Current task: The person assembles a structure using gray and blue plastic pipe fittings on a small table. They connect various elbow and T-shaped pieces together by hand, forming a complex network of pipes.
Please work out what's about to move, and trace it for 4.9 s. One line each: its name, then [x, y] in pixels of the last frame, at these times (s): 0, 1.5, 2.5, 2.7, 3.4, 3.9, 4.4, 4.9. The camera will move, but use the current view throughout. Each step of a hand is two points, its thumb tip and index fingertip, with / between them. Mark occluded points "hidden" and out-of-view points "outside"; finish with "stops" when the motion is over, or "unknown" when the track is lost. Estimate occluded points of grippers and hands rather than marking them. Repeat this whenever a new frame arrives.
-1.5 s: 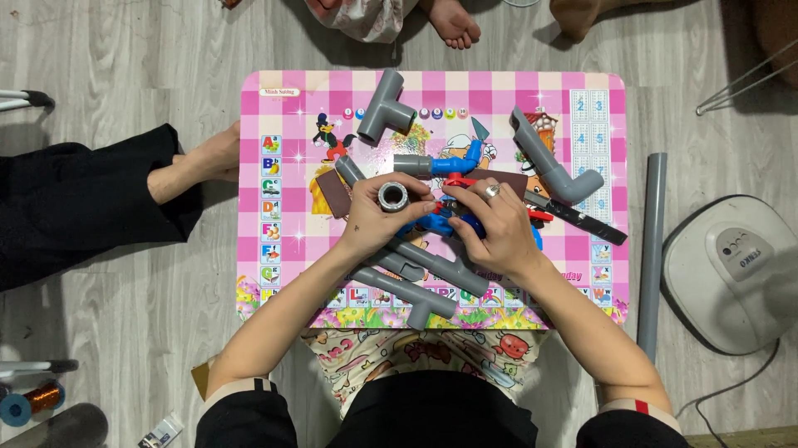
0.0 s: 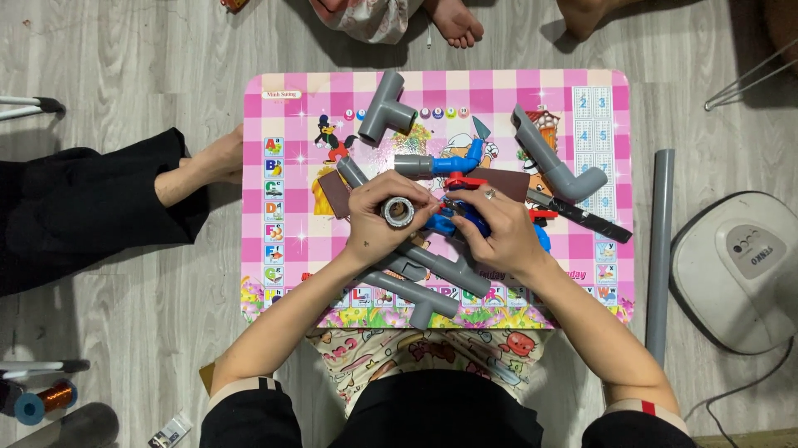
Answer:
short gray pipe with coupling: [398, 213] [394, 214] [396, 211] [396, 211] [407, 203] [413, 193] [423, 187] [427, 185]
blue lighter: [466, 217] [464, 216] [463, 215] [466, 216] hidden hidden [474, 201] [471, 206]
left hand: [435, 206]/[426, 200] [430, 202]/[420, 204] [431, 201]/[424, 202] [432, 202]/[423, 203] [437, 202]/[433, 198] [441, 202]/[423, 169] [440, 197]/[434, 165] [439, 197]/[430, 163]
right hand: [453, 216]/[449, 194] [450, 216]/[450, 199] [449, 213]/[446, 198] [451, 214]/[449, 197] [512, 157]/[489, 172] [491, 175]/[479, 176] [465, 199]/[463, 171] [454, 204]/[452, 175]

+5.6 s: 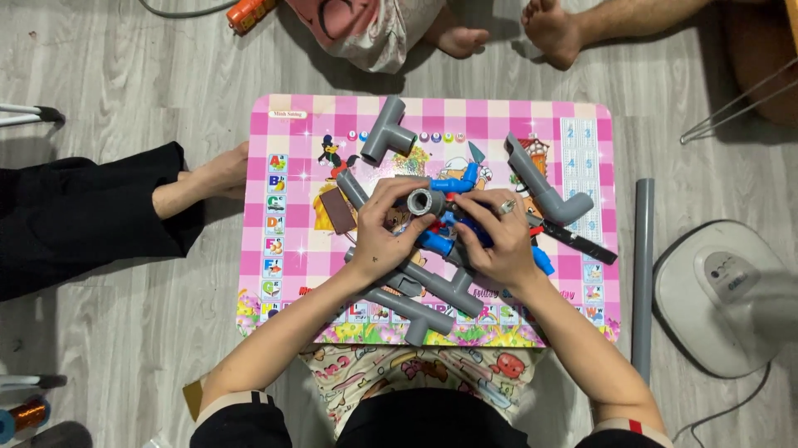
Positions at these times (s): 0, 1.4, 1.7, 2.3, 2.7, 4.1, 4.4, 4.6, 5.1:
short gray pipe with coupling: [423, 203] [432, 204] [435, 205] [424, 206] [424, 207] hidden hidden [281, 323] [413, 188]
left hand: [435, 210]/[427, 180] [437, 219]/[431, 178] [435, 222]/[429, 183] [435, 216]/[426, 188] [438, 214]/[429, 182] [271, 375]/[268, 422] [217, 425]/outside [261, 310]/[298, 346] [427, 198]/[410, 174]
right hand: [455, 222]/[453, 195] [460, 218]/[469, 189] [465, 214]/[465, 191] [461, 218]/[464, 191] [455, 230]/[455, 202] [464, 219]/[467, 194] [460, 217]/[461, 195] [457, 219]/[458, 198] [464, 212]/[473, 200]

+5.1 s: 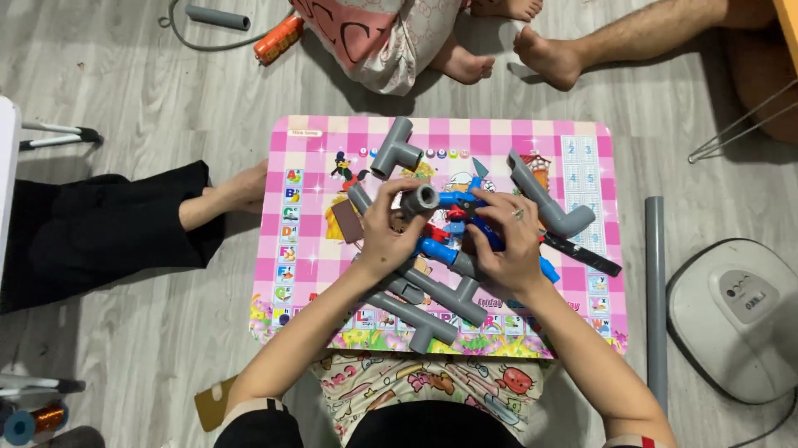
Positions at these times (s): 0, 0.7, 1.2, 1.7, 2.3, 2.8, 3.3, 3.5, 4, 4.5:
short gray pipe with coupling: [419, 200] [435, 207] [437, 214] [436, 214] [436, 216] [436, 217] [430, 239] [431, 242] [423, 248] [423, 242]
blue lighter: [484, 229] [483, 232] [477, 228] [471, 229] [470, 229] [469, 231] [461, 239] [461, 237] [457, 247] [462, 240]
left hand: [432, 209]/[416, 186] [434, 211]/[441, 186] [434, 217]/[444, 196] [431, 218]/[443, 195] [429, 221]/[441, 193] [430, 221]/[442, 193] [429, 237]/[426, 228] [429, 241]/[426, 236] [422, 261]/[427, 247] [424, 249]/[430, 235]
right hand: [467, 222]/[475, 211] [464, 220]/[471, 211] [463, 220]/[469, 213] [459, 223]/[468, 208] [459, 226]/[469, 196] [460, 228]/[468, 202] [452, 238]/[449, 208] [453, 243]/[446, 214] [451, 247]/[445, 221] [451, 245]/[445, 210]

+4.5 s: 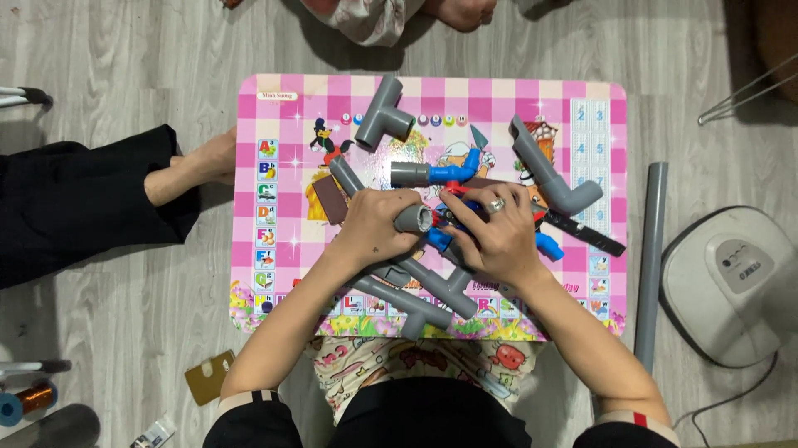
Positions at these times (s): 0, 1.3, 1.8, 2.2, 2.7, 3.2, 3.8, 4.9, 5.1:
left hand: [414, 227]/[420, 213] [427, 227]/[420, 218] [425, 221]/[423, 214] [420, 228]/[424, 220] [429, 234]/[421, 229] [430, 241]/[414, 237] [436, 240]/[424, 234] [416, 217]/[419, 215] [418, 223]/[419, 216]
right hand: [442, 228]/[436, 188] [443, 227]/[436, 195] [442, 230]/[437, 192] [444, 230]/[434, 196] [448, 236]/[440, 205] [443, 239]/[430, 202] [450, 231]/[433, 209] [439, 229]/[434, 195] [440, 229]/[434, 199]

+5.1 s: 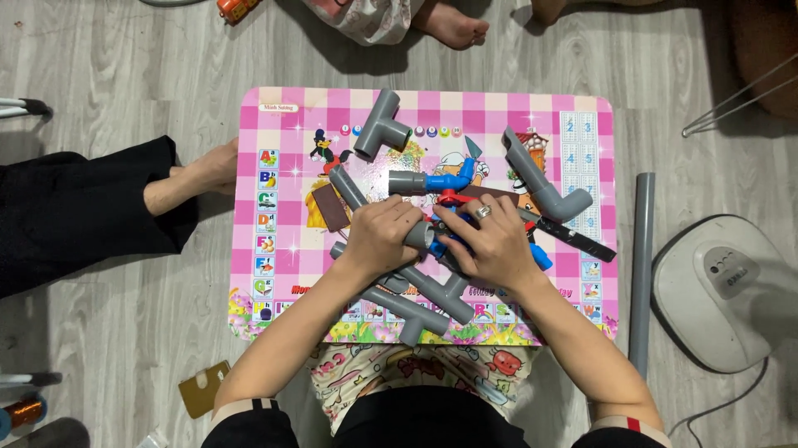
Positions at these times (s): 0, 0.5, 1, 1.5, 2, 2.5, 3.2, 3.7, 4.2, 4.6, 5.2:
short gray pipe with coupling: [419, 235] [410, 244] [419, 237] [417, 242] [409, 257] [409, 190] [412, 201] stops
blue lighter: [454, 238] [446, 240] [453, 235] [451, 239] [459, 234] [467, 229] [464, 225] stops
left hand: [418, 229]/[419, 223] [412, 256]/[417, 246] [425, 232]/[418, 227] [416, 250]/[423, 239] [406, 280]/[404, 278] [421, 208]/[415, 174] [421, 195]/[412, 186] [417, 193]/[418, 191] stops
right hand: [440, 235]/[434, 206] [441, 248]/[434, 218] [444, 242]/[434, 208] [442, 246]/[438, 216] [436, 262]/[429, 232] [448, 236]/[443, 194] [448, 228]/[449, 191] [451, 223]/[442, 190] [455, 222]/[442, 193] [454, 224]/[443, 195] [455, 221]/[448, 198]

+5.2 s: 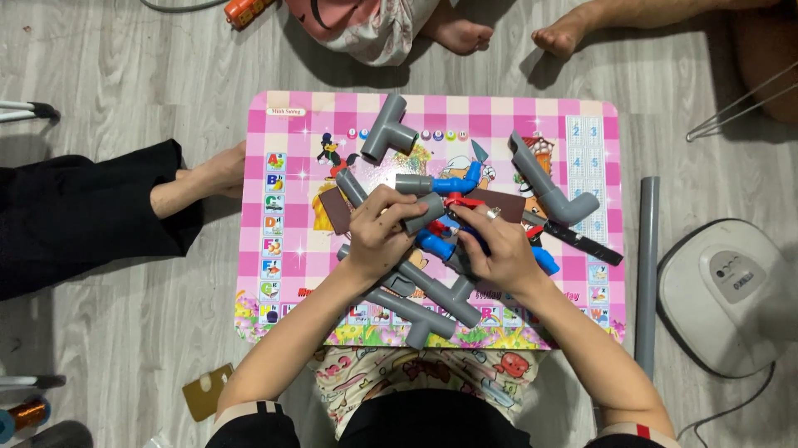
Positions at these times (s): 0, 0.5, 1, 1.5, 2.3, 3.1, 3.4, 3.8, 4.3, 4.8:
short gray pipe with coupling: [423, 213] [418, 209] [406, 190] [411, 213] [403, 212] [414, 226] [418, 229] [425, 225] [426, 225] [434, 224]
blue lighter: [470, 231] [496, 220] [479, 225] [463, 228] [469, 229] stops
left hand: [425, 204]/[426, 206] [427, 205]/[415, 201] [410, 198]/[399, 153] [445, 214]/[445, 199] [437, 212]/[437, 204] [416, 236]/[409, 211] [426, 238]/[416, 217] [436, 233]/[433, 214] [442, 229]/[439, 211] [447, 229]/[442, 209]
right hand: [460, 232]/[453, 210] [488, 216]/[477, 192] [465, 227]/[459, 202] [459, 230]/[452, 205] [457, 227]/[455, 197] [453, 232]/[456, 196] [454, 236]/[454, 201] [455, 235]/[454, 201] [458, 230]/[454, 205] [460, 229]/[460, 204]

